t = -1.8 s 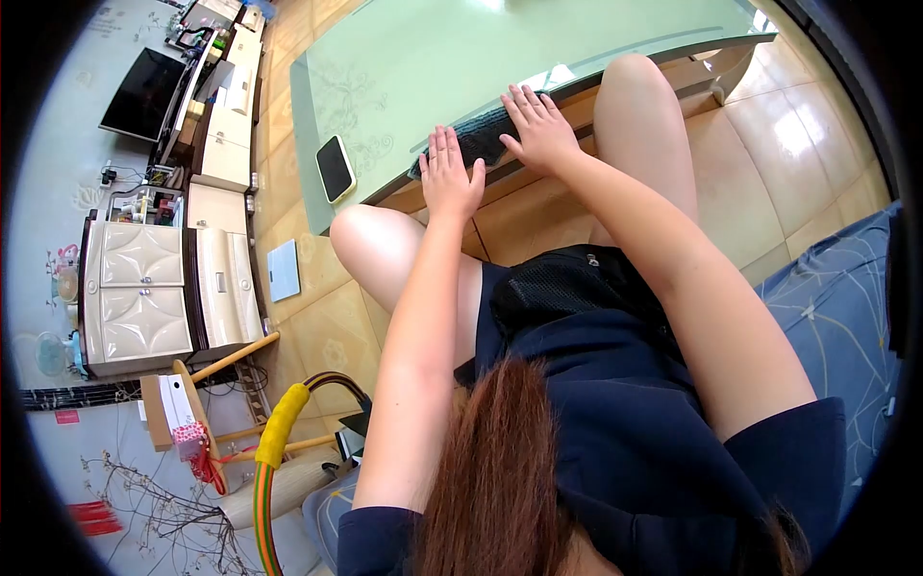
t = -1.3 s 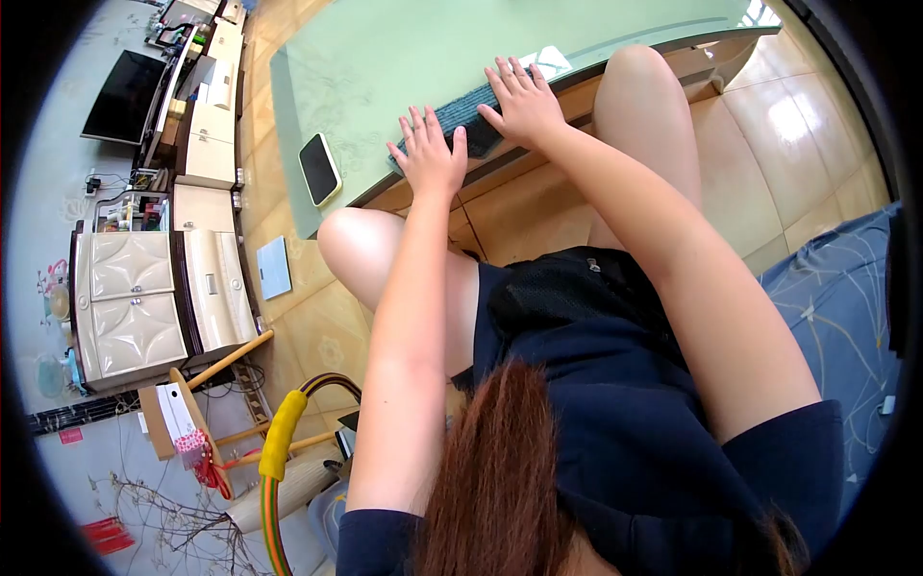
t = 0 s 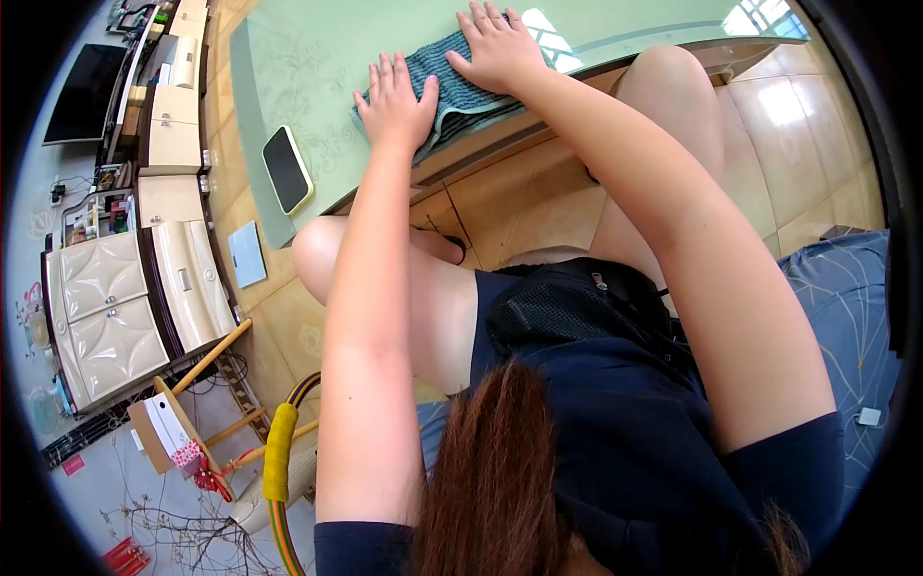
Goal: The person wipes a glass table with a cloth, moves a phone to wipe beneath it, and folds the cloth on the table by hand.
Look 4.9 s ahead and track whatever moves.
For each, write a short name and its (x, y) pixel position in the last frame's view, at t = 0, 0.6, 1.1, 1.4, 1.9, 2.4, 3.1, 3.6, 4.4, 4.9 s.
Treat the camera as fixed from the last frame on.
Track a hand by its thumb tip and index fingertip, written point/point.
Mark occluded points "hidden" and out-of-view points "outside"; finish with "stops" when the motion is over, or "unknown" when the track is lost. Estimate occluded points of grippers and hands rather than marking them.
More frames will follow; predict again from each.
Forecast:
blue striped cloth: hidden hidden (448, 88) (451, 92) (456, 102) (463, 114) (466, 122) (467, 128) (462, 111) (454, 93)

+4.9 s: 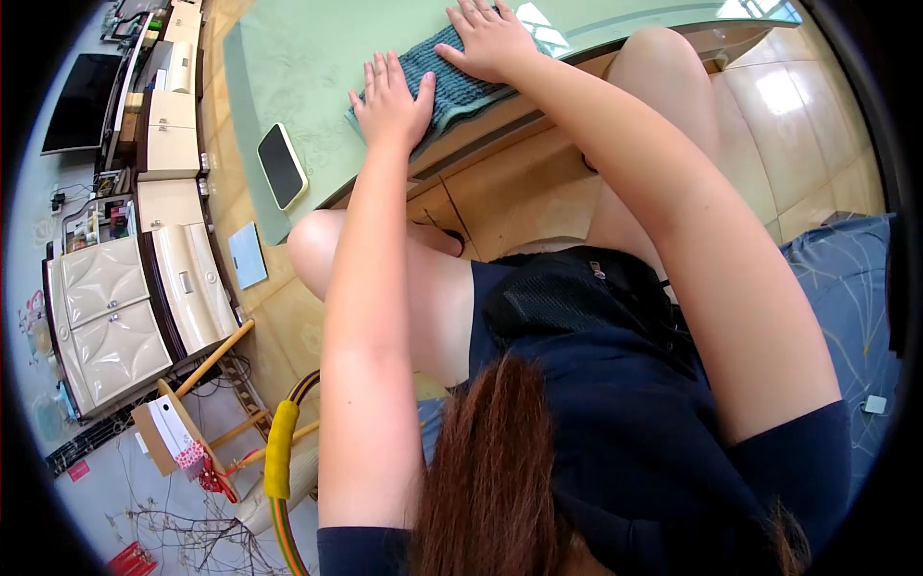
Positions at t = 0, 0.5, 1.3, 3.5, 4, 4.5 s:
blue striped cloth: (444, 84) (433, 69) (424, 61) hidden hidden outside
left hand: (430, 75)/(386, 51) (419, 55)/(378, 34) (407, 43)/(372, 24) unknown

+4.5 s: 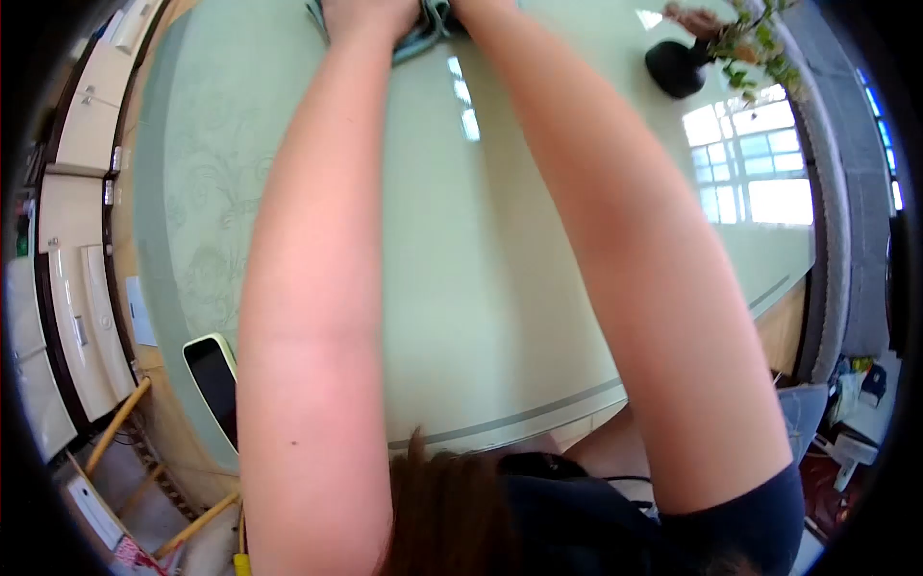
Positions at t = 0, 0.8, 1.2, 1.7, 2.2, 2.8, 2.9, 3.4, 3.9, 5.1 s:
blue striped cloth: (424, 20) (480, 296) (492, 368) (484, 358) (493, 344) (374, 353) (374, 354) (535, 382) (528, 383) (528, 344)
left hand: outside (462, 284)/(420, 225) (476, 380)/(426, 335) (486, 371)/(423, 321) (495, 380)/(464, 327) (398, 382)/(319, 345) (399, 385)/(320, 352) (527, 428)/(520, 395) (522, 428)/(512, 401) (543, 381)/(512, 312)
right hand: outside (480, 247)/(515, 172) (508, 336)/(552, 263) (519, 287)/(555, 213) (495, 287)/(544, 220) (318, 297)/(295, 231) (319, 299)/(298, 232) (541, 341)/(539, 283) (528, 348)/(539, 287) (528, 281)/(538, 211)

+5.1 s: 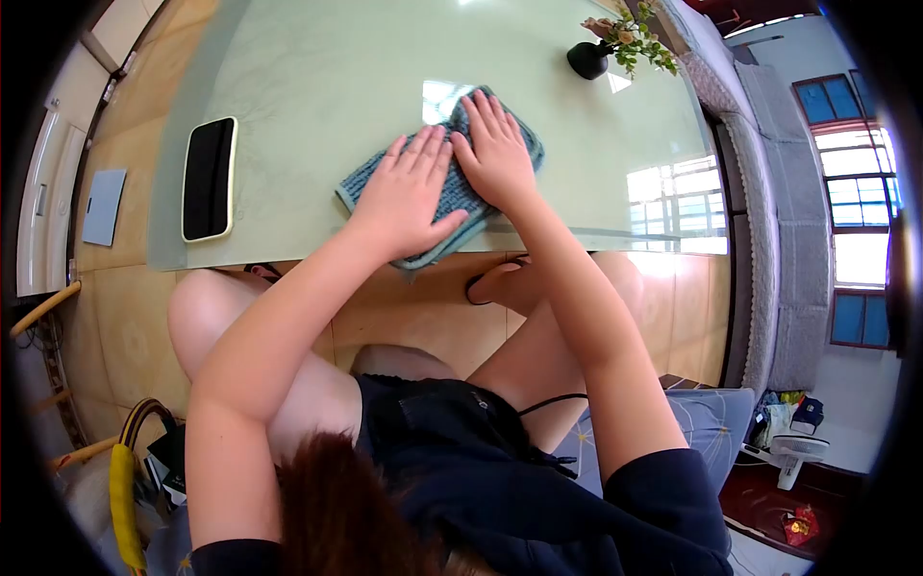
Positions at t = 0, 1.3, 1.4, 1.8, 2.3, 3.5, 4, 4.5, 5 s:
blue striped cloth: (451, 183) (465, 194) (465, 193) (457, 105) (450, 120) (455, 128) (539, 128) (456, 61) (337, 193)
left hand: (460, 209)/(445, 140) (391, 177)/(383, 170) (391, 176)/(383, 168) (361, 77)/(364, 67) (393, 148)/(386, 151) (392, 135)/(383, 139) (380, 131)/(368, 142) (293, 122)/(287, 133) (275, 108)/(269, 115)
right hand: (457, 136)/(471, 99) (520, 123)/(522, 115) (525, 119)/(525, 114) (580, 75)/(577, 71) (561, 118)/(557, 131) (443, 159)/(448, 114) (513, 118)/(539, 116) (432, 51)/(438, 27) (325, 185)/(309, 168)

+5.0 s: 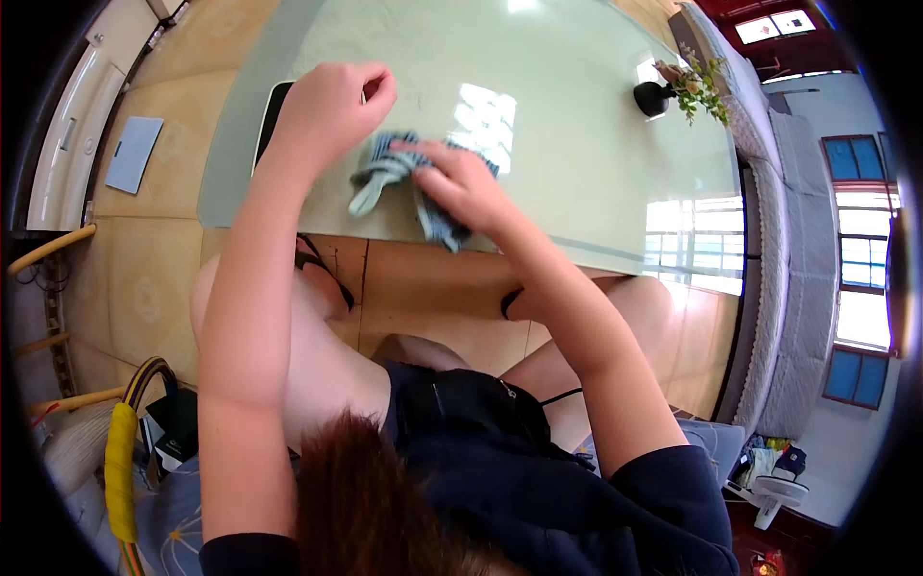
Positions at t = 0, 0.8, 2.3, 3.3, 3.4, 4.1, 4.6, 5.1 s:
blue striped cloth: (430, 181) (620, 209) (395, 265) (442, 335) (448, 340) (517, 160) (515, 160) (525, 161)
left hand: (389, 83)/(376, 89) (412, 112)/(398, 125) (439, 150)/(428, 156) (461, 136)/(445, 138) (466, 133)/(451, 134) (492, 128)/(474, 125) (480, 138)/(464, 136) (500, 170)/(501, 157)
right hand: (422, 172)/(402, 151) (650, 205)/(623, 186) (420, 296)/(419, 290) (456, 340)/(451, 342) (490, 339)/(479, 345) (583, 175)/(585, 174) (539, 202)/(538, 179) (543, 196)/(543, 182)

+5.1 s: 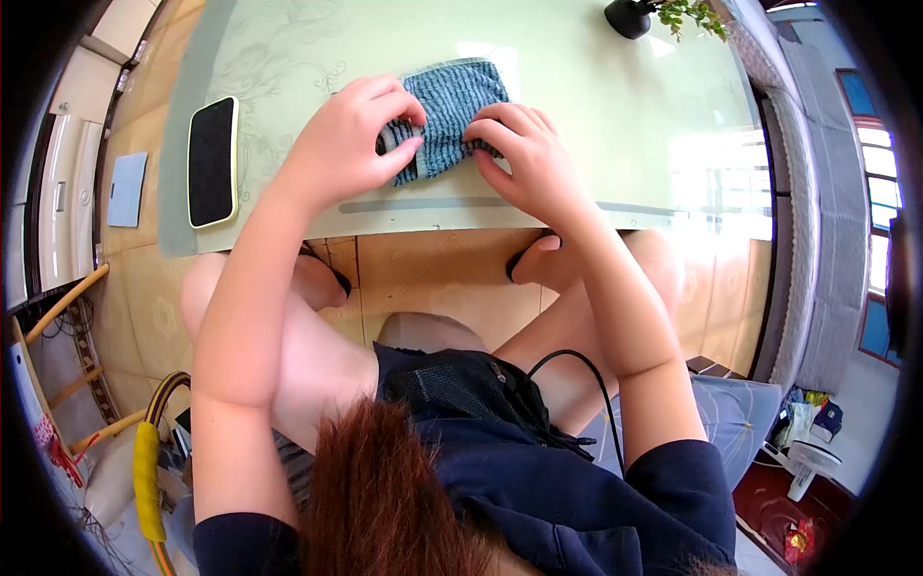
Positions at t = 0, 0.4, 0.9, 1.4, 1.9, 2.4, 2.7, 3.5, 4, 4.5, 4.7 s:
blue striped cloth: (446, 118) (448, 117) (444, 120) (440, 118) (437, 122) (452, 117) (467, 107) (477, 152) (459, 139) (457, 136) (453, 153)
left hand: (412, 137)/(410, 122) (416, 137)/(414, 124) (424, 116)/(418, 117) (455, 233)/(432, 251) (467, 277)/(466, 265) (431, 176)/(435, 135) (441, 167)/(455, 121) (393, 85)/(422, 91) (430, 141)/(442, 105) (440, 160)/(449, 106) (436, 185)/(445, 127)
right hand: (484, 153)/(478, 137) (486, 152)/(477, 136) (484, 154)/(477, 137) (486, 151)/(477, 136) (483, 154)/(475, 137) (504, 136)/(502, 115) (523, 112)/(522, 89) (553, 103)/(536, 82) (478, 140)/(477, 105) (456, 163)/(468, 109) (451, 187)/(461, 130)

